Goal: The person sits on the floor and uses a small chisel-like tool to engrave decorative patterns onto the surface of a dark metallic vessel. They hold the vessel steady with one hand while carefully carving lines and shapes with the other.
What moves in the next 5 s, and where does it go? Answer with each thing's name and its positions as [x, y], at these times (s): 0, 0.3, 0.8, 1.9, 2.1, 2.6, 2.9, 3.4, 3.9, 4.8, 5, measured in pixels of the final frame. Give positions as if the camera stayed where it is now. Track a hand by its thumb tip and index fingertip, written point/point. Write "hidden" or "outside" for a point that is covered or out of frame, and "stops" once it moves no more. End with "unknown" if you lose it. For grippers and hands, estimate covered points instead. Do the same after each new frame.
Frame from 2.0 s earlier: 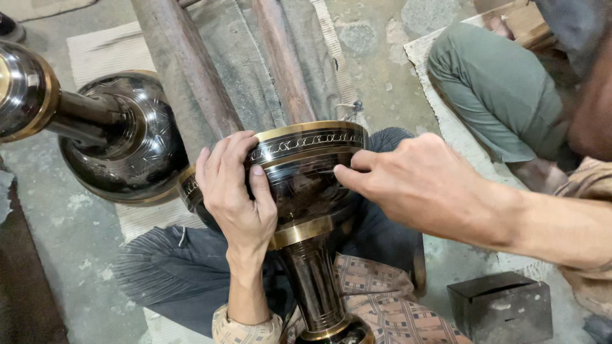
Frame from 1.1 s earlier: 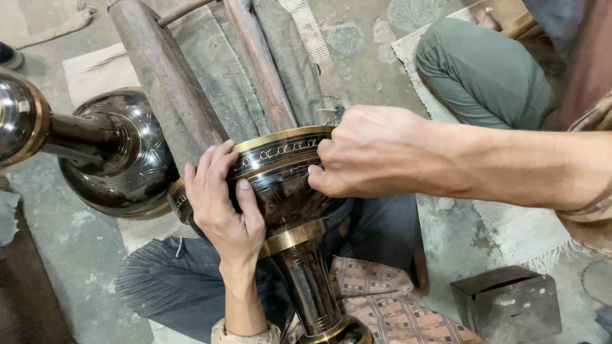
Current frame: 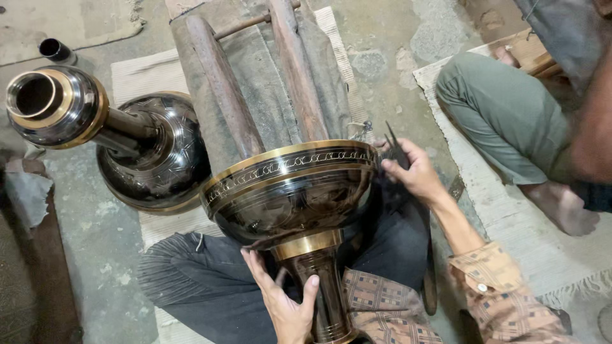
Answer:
dark metal two-pronged scribing divider: [397, 151] [385, 143] [368, 153] [337, 185] [338, 185] [338, 185] [337, 185] [367, 185] [375, 185] [341, 185] [341, 185]
left hand: [317, 272]/[245, 250] [311, 271]/[253, 249] [316, 245]/[247, 228] [324, 189]/[260, 156] stops
right hand: [379, 166]/[383, 153] [364, 161]/[372, 144] [349, 172]/[353, 138] [348, 204]/[325, 168] [349, 204]/[325, 168] [349, 204]/[326, 170] [346, 203]/[323, 168] [362, 208]/[359, 168] [370, 207]/[369, 168] [348, 203]/[330, 168] [348, 203]/[331, 169]

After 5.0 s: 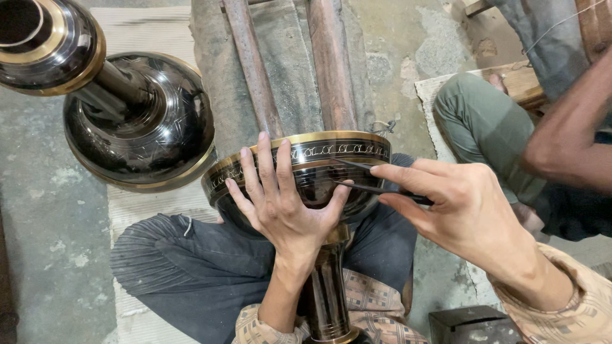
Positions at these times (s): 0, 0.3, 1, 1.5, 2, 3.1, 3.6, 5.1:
dark metal two-pronged scribing divider: [382, 183] [380, 183] [367, 182] [343, 193] [334, 192] [342, 201] hidden [404, 159]
left hand: [345, 183]/[284, 139] [345, 184]/[284, 140] [337, 189]/[286, 143] [278, 163]/[274, 137] [277, 162]/[277, 140] [277, 162]/[276, 143] [276, 164]/[273, 154] [324, 246]/[267, 218]
right hand: [386, 203]/[375, 164] [384, 203]/[374, 166] [380, 207]/[367, 169] [366, 234]/[332, 187] [347, 232]/[326, 190] [358, 227]/[356, 190] [388, 191]/[363, 181] [388, 166]/[389, 149]

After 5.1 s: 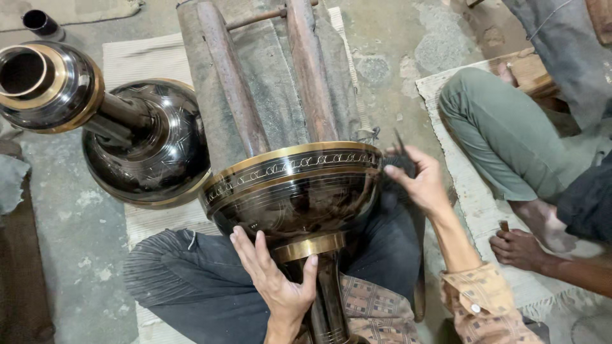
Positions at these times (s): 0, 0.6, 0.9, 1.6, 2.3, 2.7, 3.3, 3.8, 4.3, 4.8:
dark metal two-pronged scribing divider: [402, 160] [380, 141] [390, 179] [382, 193] [381, 194] [381, 194] [356, 190] [336, 198] [339, 204] [339, 204]
left hand: [316, 252]/[256, 229] [322, 247]/[244, 229] [336, 203]/[263, 164] [343, 196]/[283, 150] [342, 195]/[284, 150] [343, 194]/[283, 150] [318, 195]/[280, 152] [284, 181]/[279, 153] stops
right hand: [385, 169]/[386, 151] [370, 157]/[376, 130] [385, 198]/[380, 164] [378, 214]/[371, 173] [378, 213]/[369, 174] [378, 212]/[369, 174] [381, 212]/[351, 174] [351, 231]/[324, 193] [364, 240]/[334, 207] [357, 248]/[327, 201]

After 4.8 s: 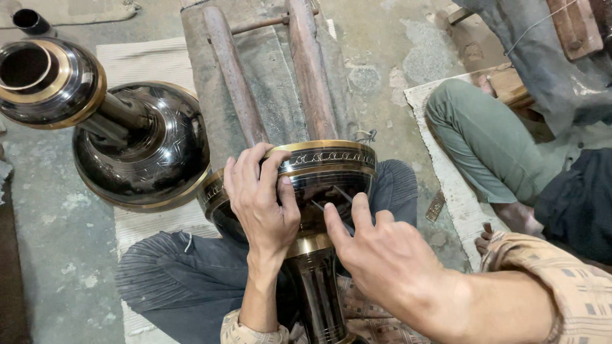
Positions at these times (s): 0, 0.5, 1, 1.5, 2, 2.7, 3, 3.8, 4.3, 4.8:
dark metal two-pronged scribing divider: [342, 203] [343, 207] [368, 189] [389, 173] [407, 159] [373, 150] [390, 179] [392, 191] stops
left hand: [285, 177]/[283, 152] [283, 178]/[281, 153] [286, 177]/[286, 157] [282, 179]/[282, 160] [303, 229]/[260, 199] [324, 250]/[259, 228] [341, 208]/[286, 165] [350, 198]/[298, 149] stops
right hand: [360, 244]/[330, 200] [363, 225]/[351, 186] [387, 207]/[353, 180] [370, 186]/[349, 174] [379, 176]/[397, 165] [355, 170]/[373, 152] [381, 192]/[376, 165] [394, 210]/[387, 174] [392, 212]/[383, 174] [390, 213]/[381, 177]

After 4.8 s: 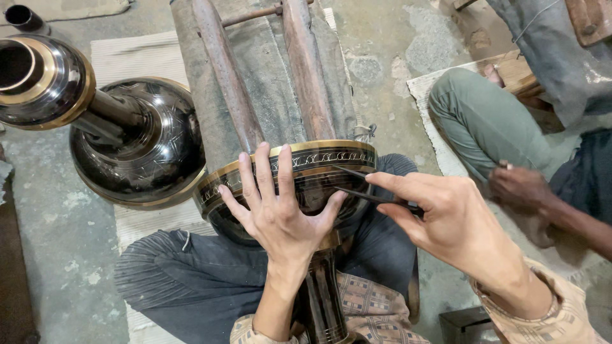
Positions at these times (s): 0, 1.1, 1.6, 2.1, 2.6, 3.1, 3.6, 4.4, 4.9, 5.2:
dark metal two-pronged scribing divider: [380, 191] [333, 197] [337, 197] [342, 201] [336, 204] hidden hidden [386, 161] [357, 148] [386, 173]
left hand: [342, 193]/[285, 147] [278, 171]/[275, 147] [272, 169]/[272, 145] [274, 168]/[275, 145] [272, 167]/[273, 143] [272, 170]/[271, 148] [270, 169]/[267, 148] [250, 206]/[197, 171] [199, 226]/[195, 199] [267, 223]/[192, 187]
right hand: [381, 213]/[371, 175] [349, 230]/[326, 193] [366, 231]/[328, 186] [380, 238]/[338, 202] [349, 231]/[347, 189] [381, 194]/[343, 175] [368, 179]/[351, 169] [371, 170]/[378, 158] [341, 172]/[355, 140] [385, 196]/[376, 158]

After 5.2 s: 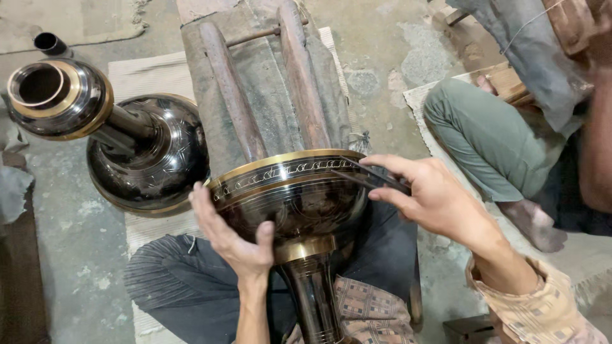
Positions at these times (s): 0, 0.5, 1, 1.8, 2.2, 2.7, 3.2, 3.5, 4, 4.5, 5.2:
black engraved vessel with brass rim: [296, 217] [299, 218] [298, 216] [298, 218] [299, 217] [297, 217] [297, 216] [295, 216] [298, 216] [298, 214] [309, 206]
dark metal two-pronged scribing divider: [377, 178] [370, 192] [368, 192] [365, 192] [365, 192] [361, 192] [331, 201] [326, 202] [335, 206] [332, 210] hidden
left hand: [268, 224]/[202, 192] [337, 194]/[275, 153] [335, 195]/[274, 156] [334, 194]/[273, 157] [335, 194]/[273, 157] [334, 194]/[272, 156] [286, 188]/[277, 155] [285, 188]/[275, 156] [283, 186]/[274, 158] [284, 186]/[275, 158] [287, 183]/[278, 158]
right hand: [376, 199]/[368, 165] [373, 211]/[364, 176] [368, 210]/[359, 175] [368, 211]/[355, 178] [366, 210]/[354, 176] [364, 210]/[352, 176] [345, 230]/[323, 195] [338, 236]/[322, 198] [366, 236]/[333, 209] [349, 234]/[343, 197] [357, 185]/[358, 178]

